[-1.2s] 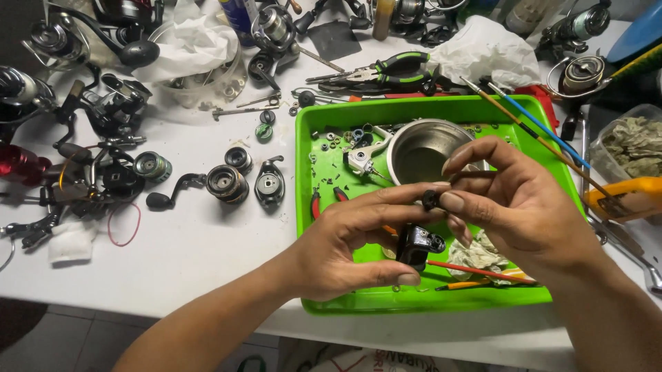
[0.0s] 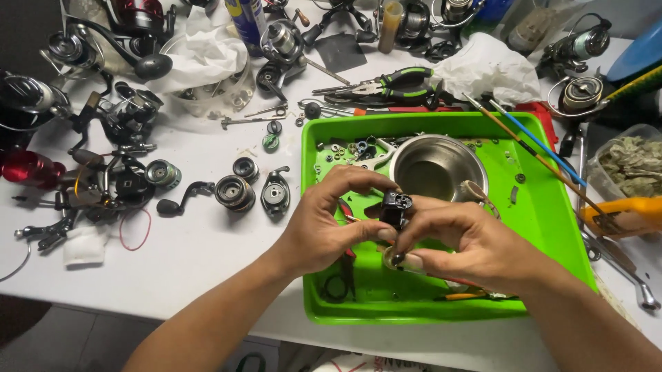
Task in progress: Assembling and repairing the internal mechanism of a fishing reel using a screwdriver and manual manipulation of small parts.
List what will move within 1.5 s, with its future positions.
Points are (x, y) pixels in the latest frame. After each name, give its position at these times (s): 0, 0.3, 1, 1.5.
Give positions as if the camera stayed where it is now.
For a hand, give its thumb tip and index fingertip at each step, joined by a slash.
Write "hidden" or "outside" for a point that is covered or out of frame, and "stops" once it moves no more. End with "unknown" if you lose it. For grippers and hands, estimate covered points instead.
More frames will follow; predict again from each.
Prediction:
black fishing reel body: (396, 210) (392, 205) (398, 198) (450, 163)
small round black reel part: (398, 258) (394, 259) (393, 246) (435, 216)
left hand: (392, 233)/(389, 187) (390, 230)/(383, 188) (390, 228)/(392, 178) (376, 199)/(379, 159)
right hand: (408, 259)/(395, 259) (402, 257)/(391, 258) (403, 243)/(392, 240) (447, 215)/(433, 211)

